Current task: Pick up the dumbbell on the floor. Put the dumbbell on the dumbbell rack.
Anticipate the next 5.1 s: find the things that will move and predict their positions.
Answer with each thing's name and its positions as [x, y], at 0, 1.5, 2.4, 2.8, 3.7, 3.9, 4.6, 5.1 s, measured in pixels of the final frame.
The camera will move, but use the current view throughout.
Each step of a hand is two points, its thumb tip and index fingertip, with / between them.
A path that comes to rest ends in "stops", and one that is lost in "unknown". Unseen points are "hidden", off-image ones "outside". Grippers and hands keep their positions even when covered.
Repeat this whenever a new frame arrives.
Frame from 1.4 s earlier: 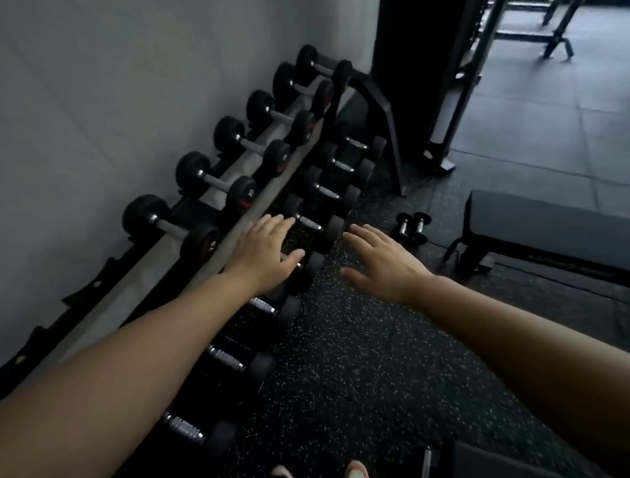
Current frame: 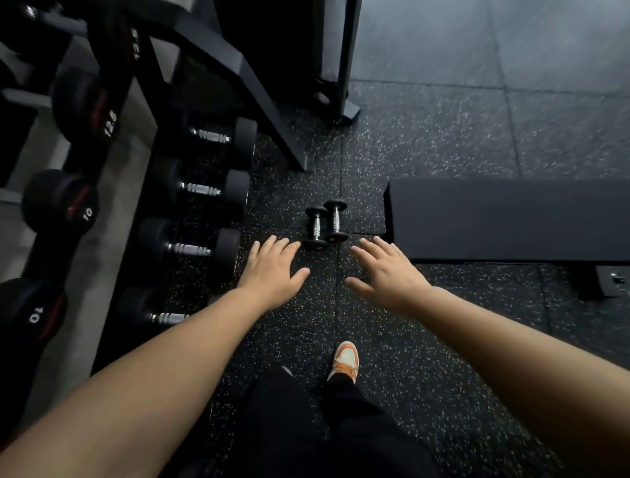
small black dumbbell with chrome handle: [316, 227] [316, 227] [314, 223] [310, 201] [220, 218] [177, 319] outside outside
small black dumbbell with chrome handle: [336, 221] [336, 221] [337, 218] [338, 192] [263, 151] [220, 223] outside outside
left hand: [306, 266]/[295, 238] [323, 219]/[313, 219] [317, 211]/[314, 218] [310, 186]/[309, 193] [191, 189]/[203, 197] [124, 299]/[143, 299] outside unknown
right hand: [346, 277]/[354, 243] [329, 220]/[338, 219] [333, 212]/[337, 216] [332, 181]/[336, 188] [234, 141]/[247, 150] [180, 223]/[200, 226] outside outside

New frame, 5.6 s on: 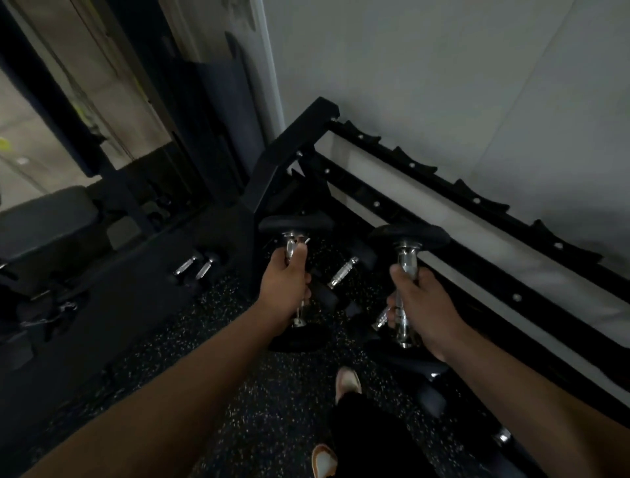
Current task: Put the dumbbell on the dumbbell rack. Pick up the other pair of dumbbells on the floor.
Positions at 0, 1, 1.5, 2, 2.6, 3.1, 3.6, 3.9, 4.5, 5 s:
small black dumbbell with chrome handle: [297, 282] [326, 146] [342, 144] [344, 150] [344, 148] [343, 147] [342, 140] stops
small black dumbbell with chrome handle: [406, 296] [373, 160] [381, 158] [391, 165] [393, 172] stops
left hand: [302, 243]/[303, 259] [339, 125]/[339, 134] [355, 126]/[353, 135] [357, 132]/[353, 143] [357, 132]/[353, 139] [354, 131]/[351, 141] [313, 129]/[312, 130] [254, 145]/[252, 147] [169, 208]/[168, 216] [169, 237]/[168, 241]
right hand: [392, 264]/[393, 280] [376, 143]/[375, 155] [385, 143]/[383, 155] [396, 151]/[393, 161] [398, 158]/[396, 167] [390, 159]/[407, 171] [340, 145]/[360, 144] [291, 156]/[309, 153] [199, 203]/[212, 203] [191, 234]/[200, 239]

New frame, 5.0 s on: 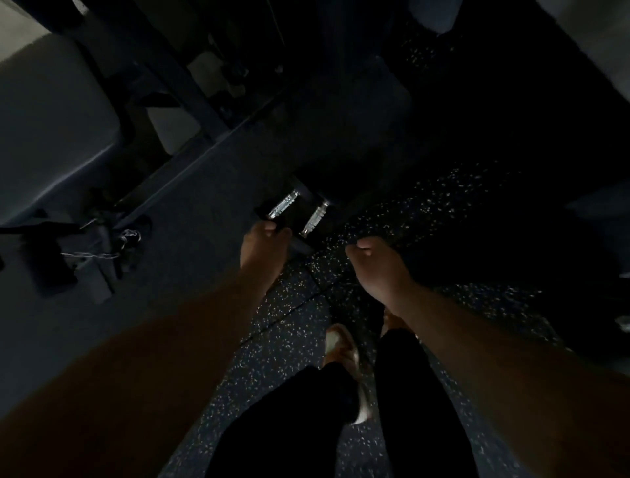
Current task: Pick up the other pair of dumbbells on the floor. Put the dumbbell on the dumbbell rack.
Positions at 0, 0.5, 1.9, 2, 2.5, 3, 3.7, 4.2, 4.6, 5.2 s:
thicker black dumbbell with chrome handle: [283, 205] [283, 205] [284, 237] [283, 245] [266, 276] outside hidden hidden hidden hidden
thicker black dumbbell with chrome handle: [315, 220] [315, 220] [334, 252] [339, 259] [369, 296] hidden hidden hidden hidden hidden
left hand: [287, 231]/[280, 229] [289, 204]/[284, 203] [292, 215]/[291, 227] [291, 220]/[290, 233] [270, 229]/[276, 258] outside unknown
right hand: [346, 245]/[356, 241] [314, 225]/[320, 228] [334, 229]/[335, 239] [337, 237]/[338, 244] [361, 249]/[359, 260] unknown

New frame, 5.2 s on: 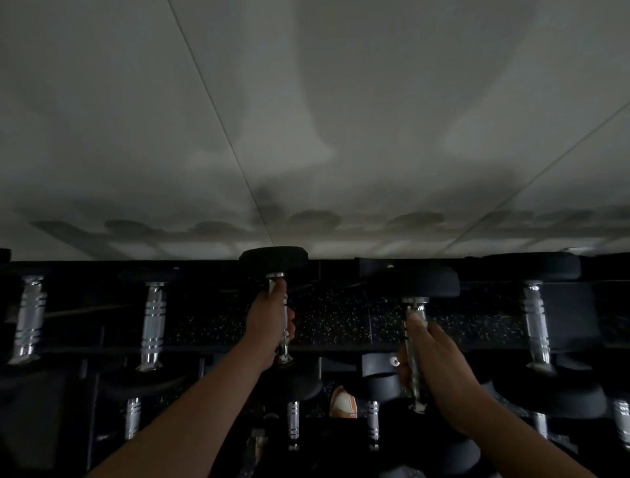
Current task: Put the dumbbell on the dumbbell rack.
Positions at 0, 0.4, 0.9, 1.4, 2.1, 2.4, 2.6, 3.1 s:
thicker black dumbbell with chrome handle: [281, 320] [282, 322] [281, 322] [282, 322] [281, 326] [281, 327] [280, 327] [276, 334]
thicker black dumbbell with chrome handle: [416, 353] [410, 334] [401, 321] [403, 322] [402, 321] [402, 321] [403, 322] [405, 338]
left hand: [282, 281]/[289, 299] [284, 283]/[289, 301] [286, 282]/[287, 299] [286, 283]/[288, 298] [285, 289]/[285, 303] [285, 297]/[284, 303] [285, 303]/[284, 302] [282, 321]/[286, 317]
right hand: [410, 313]/[403, 340] [403, 295]/[396, 321] [396, 284]/[388, 306] [396, 289]/[390, 306] [396, 295]/[394, 304] [388, 301]/[397, 298] [389, 305]/[395, 306] [372, 338]/[391, 316]

